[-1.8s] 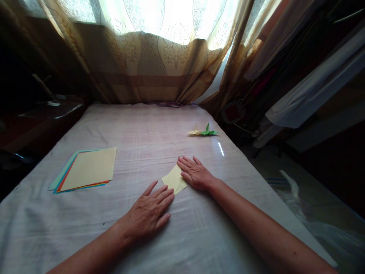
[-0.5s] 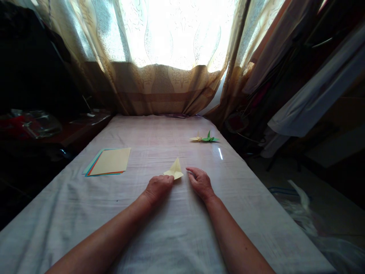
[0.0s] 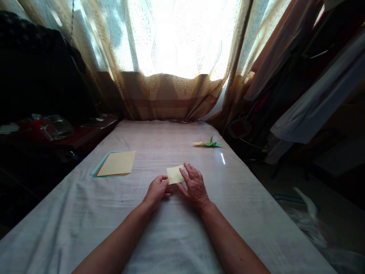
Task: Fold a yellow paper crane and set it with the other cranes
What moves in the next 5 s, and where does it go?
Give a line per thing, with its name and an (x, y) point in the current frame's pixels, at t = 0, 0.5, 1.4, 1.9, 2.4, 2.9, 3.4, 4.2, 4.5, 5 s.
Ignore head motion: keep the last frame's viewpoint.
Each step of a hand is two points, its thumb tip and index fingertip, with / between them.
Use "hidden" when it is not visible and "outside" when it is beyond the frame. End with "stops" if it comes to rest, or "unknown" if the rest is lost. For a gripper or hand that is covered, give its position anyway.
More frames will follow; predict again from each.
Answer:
partly folded yellow origami paper: (175, 174) (176, 181) stops
left hand: (169, 179)/(172, 180) (168, 185)/(175, 182) (170, 189)/(174, 181) (171, 182)/(171, 183) (170, 178)/(169, 178) (169, 176)/(169, 180) (169, 172)/(172, 176) (172, 180)/(174, 176) (169, 180)/(173, 177) (173, 180)/(175, 177)
right hand: (178, 183)/(179, 170) (176, 192)/(174, 183) (181, 186)/(179, 189) (180, 190)/(178, 183) (187, 178)/(184, 181) (185, 179)/(183, 180) (187, 178)/(185, 180) (186, 177)/(184, 180) (180, 179)/(178, 174) (182, 175)/(180, 177)

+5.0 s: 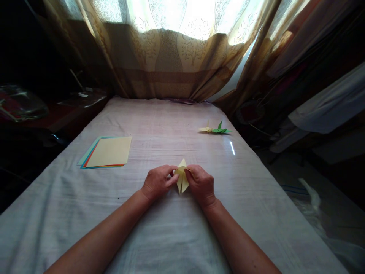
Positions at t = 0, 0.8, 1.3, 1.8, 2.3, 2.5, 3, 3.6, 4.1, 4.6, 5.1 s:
left hand: (176, 175)/(179, 171) (177, 169)/(177, 172) (179, 171)/(180, 172) (177, 170)/(177, 173) (175, 169)/(175, 172) (174, 167)/(174, 172) (176, 168)/(173, 174) (175, 168)/(174, 173) (174, 169)/(172, 174) (174, 167)/(174, 171) (173, 168)/(174, 169)
right hand: (187, 169)/(185, 171) (186, 169)/(185, 170) (186, 170)/(185, 170) (186, 167)/(184, 170) (191, 168)/(188, 166) (194, 174)/(192, 174) (189, 173)/(185, 174) (175, 165)/(177, 168) (178, 156)/(177, 160) (188, 164)/(186, 168) (184, 173)/(179, 173)

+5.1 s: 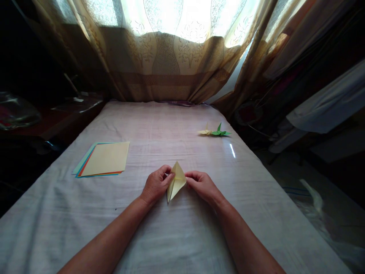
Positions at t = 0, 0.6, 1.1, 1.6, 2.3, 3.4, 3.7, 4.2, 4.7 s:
left hand: (173, 174)/(174, 175) (172, 173)/(171, 177) (176, 175)/(175, 173) (174, 177)/(175, 174) (175, 175)/(175, 176) (172, 180)/(173, 165) (173, 177)/(173, 164) (173, 179)/(174, 169) (174, 176)/(175, 179)
right hand: (185, 179)/(179, 179) (179, 181)/(175, 180) (178, 176)/(176, 180) (179, 181)/(178, 177) (178, 178)/(177, 182) (174, 163)/(175, 166) (171, 174)/(171, 177) (174, 169)/(172, 172) (174, 170)/(174, 173)

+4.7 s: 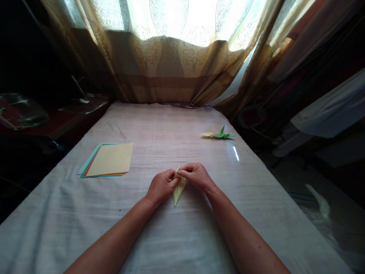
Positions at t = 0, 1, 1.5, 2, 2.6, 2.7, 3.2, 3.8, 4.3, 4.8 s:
left hand: (178, 178)/(179, 181) (178, 179)/(178, 182) (174, 179)/(175, 167) (170, 193)/(180, 190) (170, 193)/(179, 191) (170, 193)/(179, 191) (175, 196)/(178, 193) (175, 202)/(179, 194) (174, 205)/(180, 192) (174, 204)/(178, 184)
right hand: (178, 172)/(178, 175) (183, 180)/(183, 184) (184, 198)/(180, 188) (184, 200)/(179, 188) (181, 215)/(176, 204) (182, 217)/(176, 206) (181, 212)/(176, 201) (182, 211)/(176, 202) (184, 197)/(178, 185) (182, 196)/(178, 182)

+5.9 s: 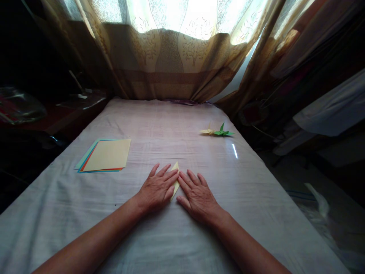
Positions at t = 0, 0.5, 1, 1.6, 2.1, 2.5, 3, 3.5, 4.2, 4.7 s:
partly folded yellow origami paper: (176, 181) (174, 182) (173, 182) (174, 177) (178, 176) (177, 176) (181, 178) (185, 172) (176, 180) (186, 182)
left hand: (173, 186)/(180, 175) (174, 174)/(180, 166) (173, 173)/(180, 165) (174, 167)/(178, 162) (168, 172)/(173, 168) (171, 178)/(177, 170) (174, 180)/(173, 174) (173, 168)/(172, 171) (168, 177)/(168, 173) (179, 186)/(183, 180)

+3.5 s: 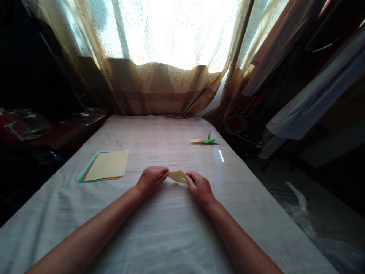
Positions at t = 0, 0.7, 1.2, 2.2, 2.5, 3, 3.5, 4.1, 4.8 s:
partly folded yellow origami paper: (178, 177) (171, 185) (180, 186) (178, 185) (177, 184) (172, 185) stops
left hand: (167, 173)/(167, 177) (163, 182)/(164, 179) (173, 189)/(177, 183) (171, 194)/(172, 188) (171, 189)/(172, 186) (171, 209)/(170, 187) (161, 194)/(161, 186) (170, 188)/(169, 188) (170, 186)/(170, 188)
right hand: (187, 176)/(184, 176) (170, 201)/(171, 183) (183, 200)/(186, 183) (190, 190)/(188, 182) (188, 183)/(186, 181) (172, 198)/(172, 180) (182, 196)/(182, 179) (178, 188)/(176, 187) (177, 185)/(177, 188)

